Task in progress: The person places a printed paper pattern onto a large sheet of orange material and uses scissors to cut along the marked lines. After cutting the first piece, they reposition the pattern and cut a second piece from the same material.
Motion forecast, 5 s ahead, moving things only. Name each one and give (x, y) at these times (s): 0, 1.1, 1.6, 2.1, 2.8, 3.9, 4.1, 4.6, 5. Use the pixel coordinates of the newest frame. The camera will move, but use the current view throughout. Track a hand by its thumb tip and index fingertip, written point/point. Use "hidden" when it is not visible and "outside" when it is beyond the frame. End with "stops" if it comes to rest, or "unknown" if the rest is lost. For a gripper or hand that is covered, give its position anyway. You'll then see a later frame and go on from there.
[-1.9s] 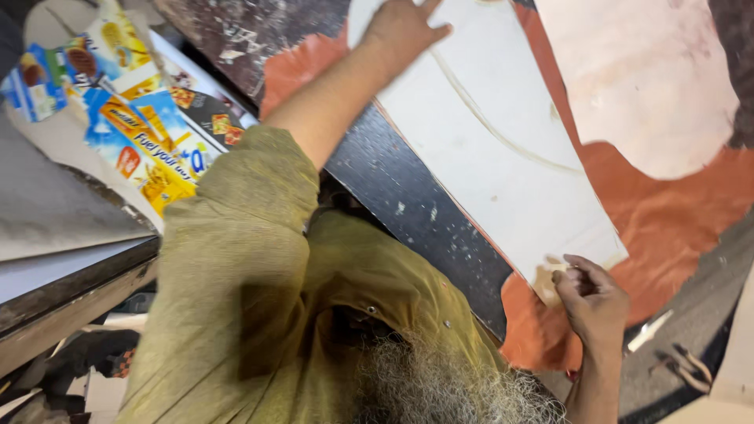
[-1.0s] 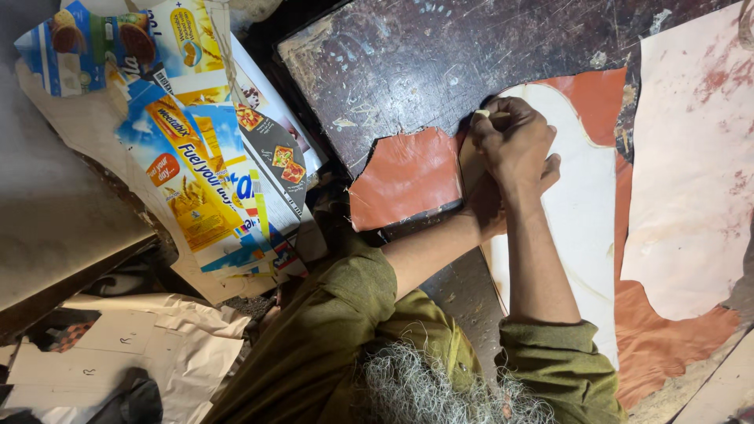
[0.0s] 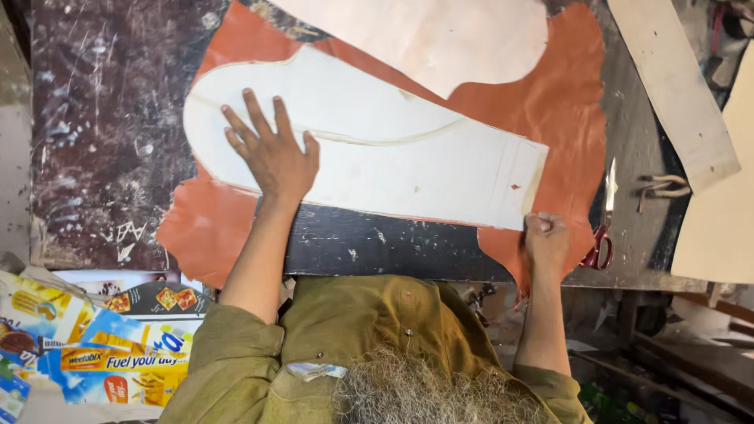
white paper sleeve pattern: (377, 147) (633, 135) (666, 162) stops
pale pink stained sleeve piece: (436, 35) (394, 29) (432, 108) (379, 124) (372, 151) (354, 143) stops
small tailor's chalk: (543, 224) hidden hidden (536, 180) (501, 193) (537, 210) (541, 197) (530, 151) (523, 135)
left hand: (308, 136)/(275, 98) (482, 49)/(463, 4) (435, 213)/(437, 199) (361, 172)/(347, 126) (341, 173)/(348, 122) (350, 172)/(349, 122) (421, 167)/(425, 140) (478, 206)/(494, 150) (474, 207)/(494, 151)
right hand: (530, 211)/(534, 212) (674, 263)/(649, 262) (629, 250)/(602, 259) (522, 183)/(523, 171) (485, 189)/(495, 174) (508, 203)/(522, 173) (517, 202)/(530, 179) (510, 152)/(518, 146) (507, 140)/(511, 136)

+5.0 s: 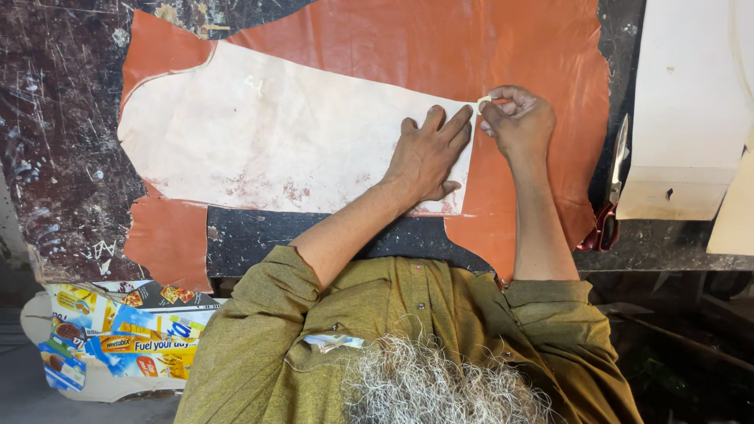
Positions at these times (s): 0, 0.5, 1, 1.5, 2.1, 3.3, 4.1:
small tailor's chalk: (484, 102) (463, 222) (652, 215) (621, 155) stops
red-handled scissors: (613, 194) (613, 194) (613, 194) (605, 184) (468, 311) (461, 253) (467, 229)
left hand: (446, 188)/(461, 122) (449, 187)/(460, 124) (446, 184)/(459, 118) (444, 174)/(458, 111) (452, 178)/(462, 123) (459, 178)/(464, 125) (463, 177)/(464, 123)
right hand: (484, 103)/(490, 97) (463, 220)/(468, 212) (629, 207)/(652, 197) (586, 213)/(597, 203) (476, 341)/(463, 342) (443, 262)/(442, 278) (449, 230)/(454, 248)

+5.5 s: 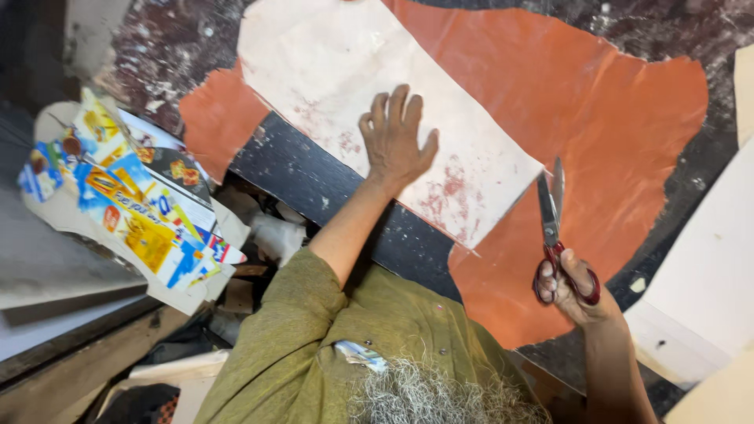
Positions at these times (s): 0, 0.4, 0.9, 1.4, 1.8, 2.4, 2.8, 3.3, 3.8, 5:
red-handled scissors: (551, 236) (579, 219) (579, 207) (560, 195) (546, 186) (538, 171) (512, 145) (490, 121) (474, 109) (437, 70)
right hand: (571, 250)/(551, 271) (592, 250)/(604, 264) (588, 240)/(613, 246) (561, 229)/(590, 236) (543, 216)/(573, 224) (518, 194)/(542, 201) (504, 180)/(546, 179) (482, 156)/(524, 158) (464, 138)/(499, 147) (423, 90)/(457, 109)

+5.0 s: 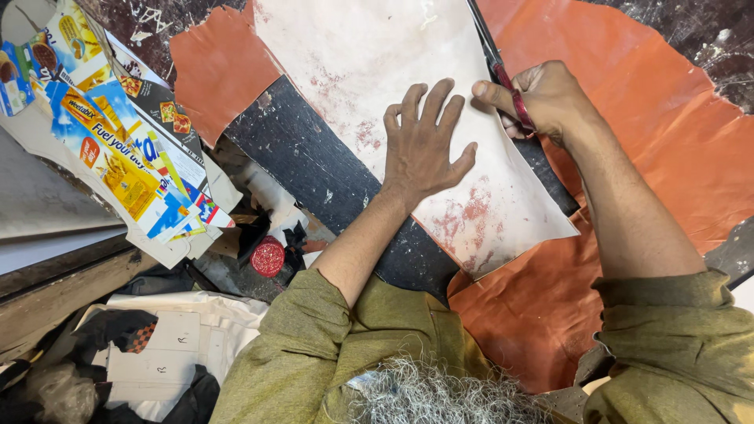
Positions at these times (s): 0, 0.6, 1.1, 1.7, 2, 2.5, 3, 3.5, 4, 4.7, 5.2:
red-handled scissors: (496, 65) (492, 40) (527, 310) (508, 310) (506, 306) (493, 282) (485, 268) (476, 258) (462, 243) (413, 205) (375, 157)
left hand: (469, 147)/(456, 98) (469, 147)/(456, 100) (473, 144)/(459, 95) (448, 276)/(458, 270) (460, 282)/(464, 279) (455, 284)/(466, 285) (455, 285)/(464, 283) (455, 286)/(461, 284) (459, 282)/(457, 280) (399, 291)/(406, 279) (301, 205)/(306, 198)
right hand: (473, 87)/(506, 117) (479, 67)/(506, 91) (541, 346)/(541, 352) (518, 342)/(527, 353) (511, 338)/(525, 350) (500, 318)/(511, 325) (491, 299)/(506, 306) (479, 285)/(495, 293) (468, 272)/(487, 282) (419, 220)/(442, 244) (377, 184)/(398, 201)

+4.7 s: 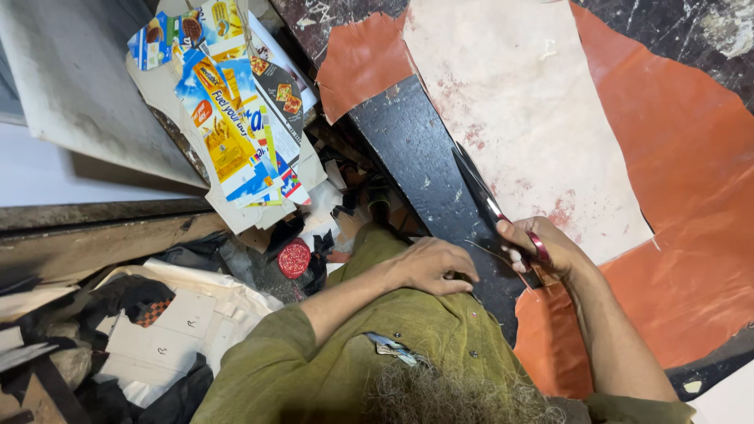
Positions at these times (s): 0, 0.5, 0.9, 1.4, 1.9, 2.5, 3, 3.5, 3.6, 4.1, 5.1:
red-handled scissors: (495, 212) (423, 73) (429, 73) (438, 64) (419, 44) (410, 15) (402, 17) outside outside (480, 44) (611, 373)
small orange leather scrap with pale back: hidden hidden hidden hidden hidden hidden (377, 85) (377, 87) (377, 86) (373, 58) outside
left hand: (467, 289)/(472, 281) (405, 189)/(407, 185) (424, 114)/(432, 97) (422, 104)/(421, 97) (426, 111)/(428, 103) (422, 107)/(420, 101) (405, 93)/(397, 70) (398, 84)/(395, 78) (397, 85)/(395, 80) (390, 61)/(385, 60) (507, 242)/(517, 238)
right hand: (501, 225)/(515, 253) (469, 187)/(481, 207) (465, 202)/(479, 212) (466, 192)/(478, 212) (454, 181)/(469, 194) (465, 161)/(470, 184) (449, 163)/(458, 183) (432, 148)/(446, 166) (431, 143)/(445, 160) (454, 186)/(460, 191) (546, 343)/(531, 351)

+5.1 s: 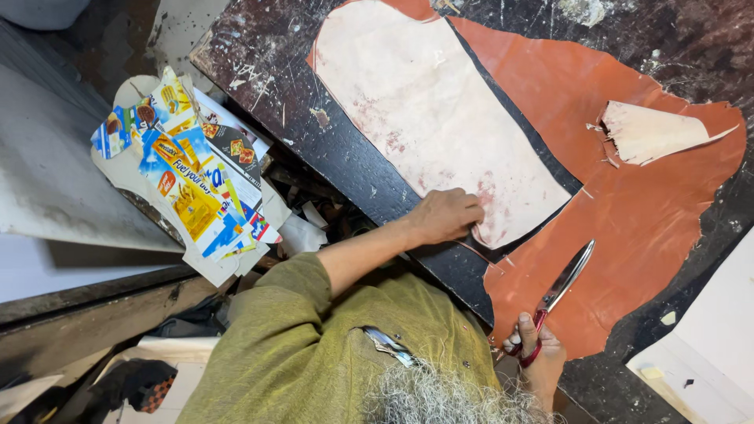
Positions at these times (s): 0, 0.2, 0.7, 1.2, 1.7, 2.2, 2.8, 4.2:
pale pink stained sleeve piece: (436, 124) (412, 135) (405, 113) (379, 124) (384, 126) (428, 77) (455, 98) (451, 101)
red-handled scissors: (544, 306) (539, 299) (519, 204) (431, 105) stops
large orange leather hide: (624, 194) (624, 194) (624, 194) (632, 181) (636, 162) (625, 187) stops
orange leather sleeve piece: (412, 9) (431, 22) (442, 20) (433, 32) (442, 41) (503, 44) (554, 14) (552, 8)
left hand: (462, 229)/(468, 223) (410, 242)/(412, 238) (352, 194)/(353, 183) (294, 208)/(311, 198) (312, 235)/(313, 225) (321, 160)/(318, 148) (312, 150)/(315, 149) (313, 162)/(315, 161)
right hand: (525, 315)/(515, 328) (522, 308)/(518, 321) (535, 245)/(559, 250) (481, 138)/(477, 122) (459, 17)/outside outside (493, 95)/(510, 70) (492, 85)/(512, 63)

